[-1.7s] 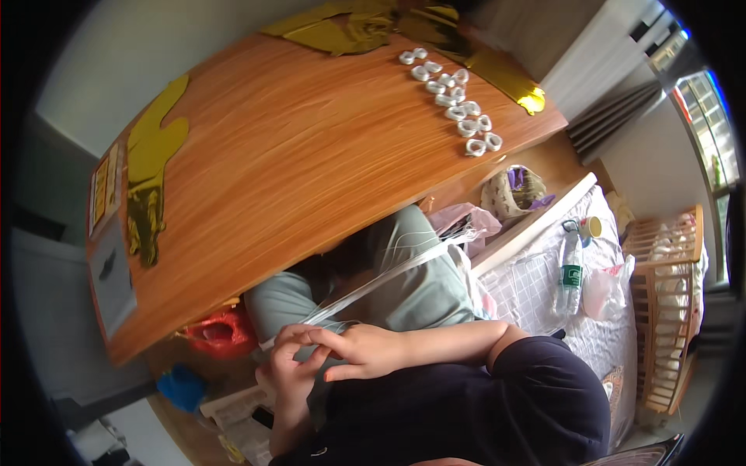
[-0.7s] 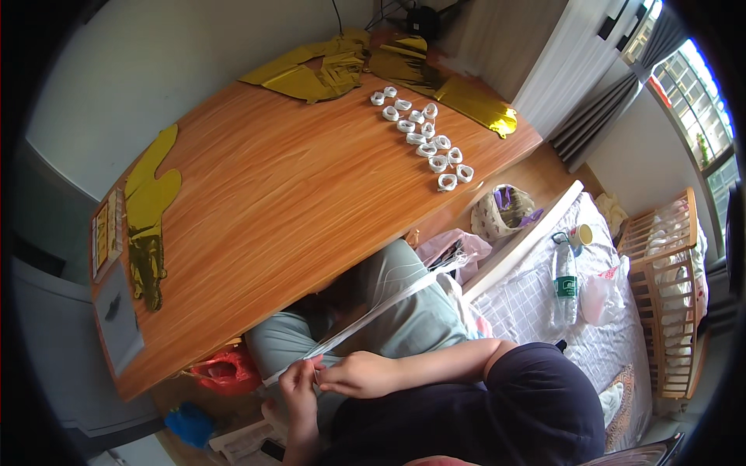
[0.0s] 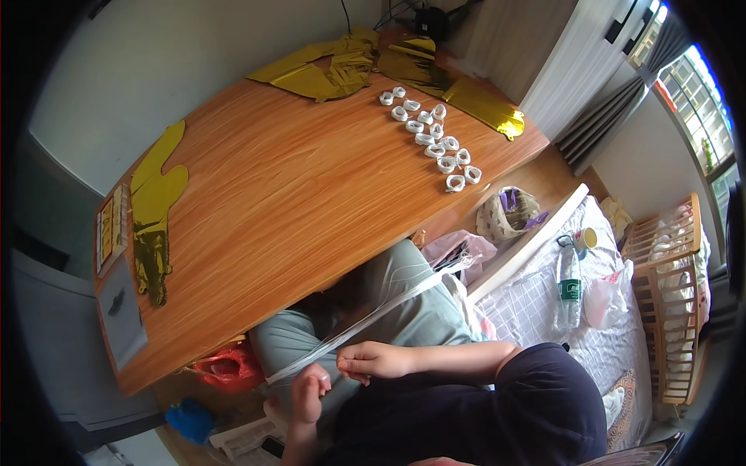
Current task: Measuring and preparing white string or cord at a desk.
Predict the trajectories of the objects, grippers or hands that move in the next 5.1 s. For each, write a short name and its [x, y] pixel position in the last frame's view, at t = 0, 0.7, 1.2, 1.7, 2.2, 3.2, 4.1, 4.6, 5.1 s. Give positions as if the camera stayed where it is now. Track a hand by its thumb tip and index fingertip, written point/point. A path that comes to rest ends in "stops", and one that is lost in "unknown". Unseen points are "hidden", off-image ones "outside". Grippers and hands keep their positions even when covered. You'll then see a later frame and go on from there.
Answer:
white string: [325, 379] [311, 383] [324, 374] [326, 399] [315, 357] [321, 350] [337, 360] [341, 359] [357, 377]
left hand: [312, 375]/[325, 378] [286, 375]/[306, 389] [317, 377]/[332, 375] [290, 412]/[326, 396] [331, 383]/[327, 368] [325, 366]/[325, 366] [343, 369]/[342, 368] [355, 366]/[348, 358] [367, 387]/[373, 382]
right hand: [342, 367]/[348, 377] [341, 351]/[345, 364] [341, 369]/[344, 380] [339, 371]/[345, 381] [340, 379]/[348, 387] [341, 367]/[344, 373] [341, 365]/[345, 365] [351, 356]/[345, 352] [369, 372]/[366, 369]

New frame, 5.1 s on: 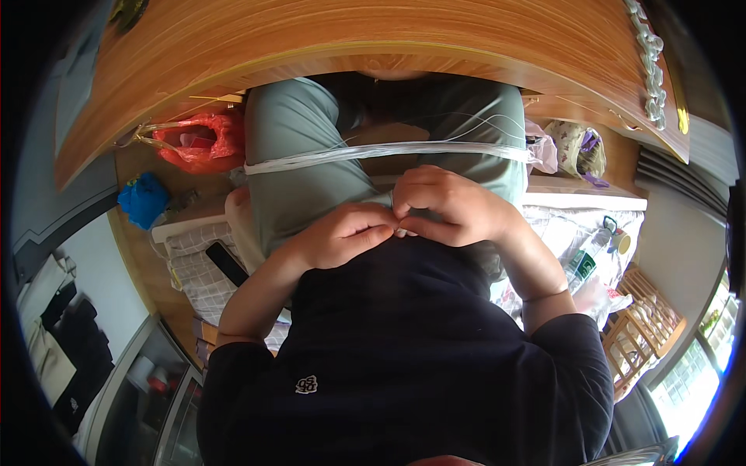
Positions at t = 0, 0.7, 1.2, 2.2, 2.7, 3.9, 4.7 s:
white string: [400, 227] [413, 250] [405, 228] [660, 66] hidden [656, 59] [656, 59]
left hand: [389, 238]/[399, 234] [409, 251]/[409, 251] [395, 235]/[374, 221] [380, 202]/[374, 195] [322, 150]/[324, 143] [367, 109]/[360, 116] [313, 252]/[363, 154]
right hand: [410, 223]/[410, 216] [420, 242]/[421, 239] [419, 236]/[398, 215] [663, 66]/[662, 64] [690, 95]/[687, 84] [550, 181]/[552, 173] [282, 222]/[272, 195]

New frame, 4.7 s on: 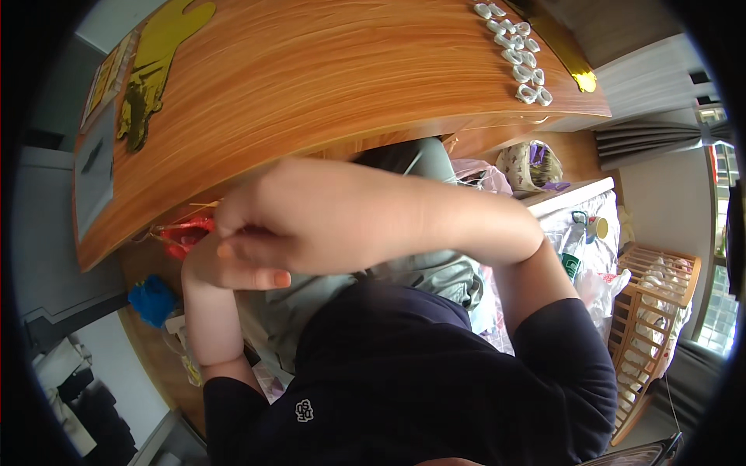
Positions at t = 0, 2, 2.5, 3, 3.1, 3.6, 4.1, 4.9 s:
white string: hidden [235, 223] [242, 201] [385, 238] [413, 240] [347, 208] [302, 248] [323, 206]
left hand: [277, 282]/[293, 220] [146, 243]/[158, 261] [125, 244]/[137, 269] [171, 273]/[177, 297] [185, 273]/[190, 293] [193, 270]/[175, 252] [339, 257]/[330, 236] [312, 203]/[315, 230]

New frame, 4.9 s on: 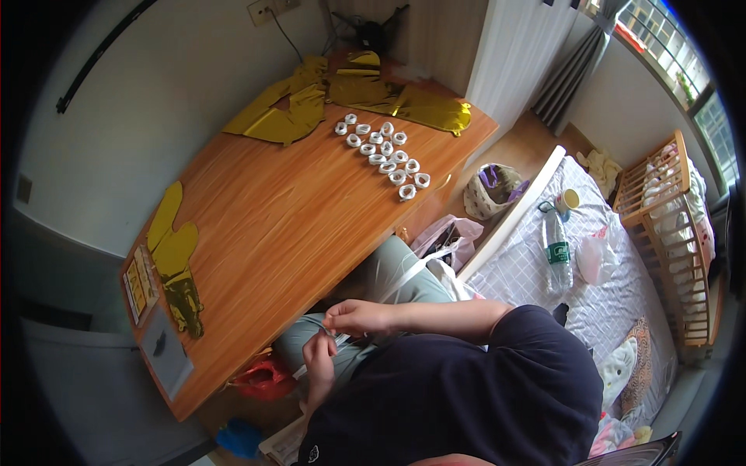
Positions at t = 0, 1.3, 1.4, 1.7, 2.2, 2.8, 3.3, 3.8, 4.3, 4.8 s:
white string: [326, 332] [336, 321] [336, 325] [336, 323] [341, 313] [330, 324] [337, 319] [323, 312] [341, 321] [348, 320]
left hand: [321, 332]/[331, 346] [320, 326]/[333, 326] [295, 321]/[321, 330] [308, 318]/[327, 320] [338, 321]/[348, 317] [336, 338]/[337, 332] [336, 327]/[333, 328] [314, 320]/[328, 312] [341, 326]/[345, 315] [336, 320]/[344, 312]
right hand: [324, 325]/[333, 335] [346, 332]/[351, 340] [346, 329]/[352, 337] [345, 324]/[350, 334] [349, 319]/[358, 331] [344, 328]/[357, 337] [341, 317]/[348, 328] [337, 325]/[342, 333] [348, 328]/[350, 335] [364, 322]/[357, 319]

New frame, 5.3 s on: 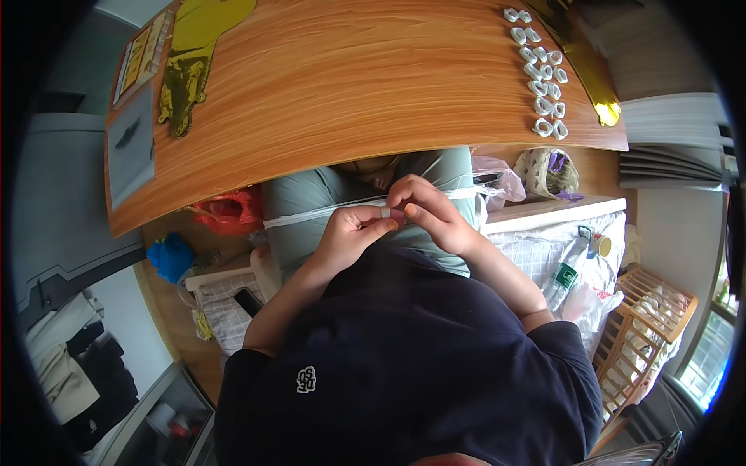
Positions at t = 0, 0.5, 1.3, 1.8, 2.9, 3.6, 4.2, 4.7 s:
white string: [386, 212] [405, 241] [397, 224] [583, 128] [562, 91] stops
left hand: [393, 224]/[399, 219] [401, 244]/[410, 246] [387, 226]/[371, 218] [359, 206]/[358, 204] [301, 197]/[299, 196] [357, 193]/[349, 190] [373, 195]/[366, 200] [374, 206]/[370, 195]
right hand: [409, 204]/[396, 210] [395, 215]/[409, 236] [403, 230]/[396, 223] [575, 126]/[576, 120] [592, 115]/[594, 106] [464, 167]/[459, 162] [448, 174]/[449, 171] [442, 171]/[454, 167]

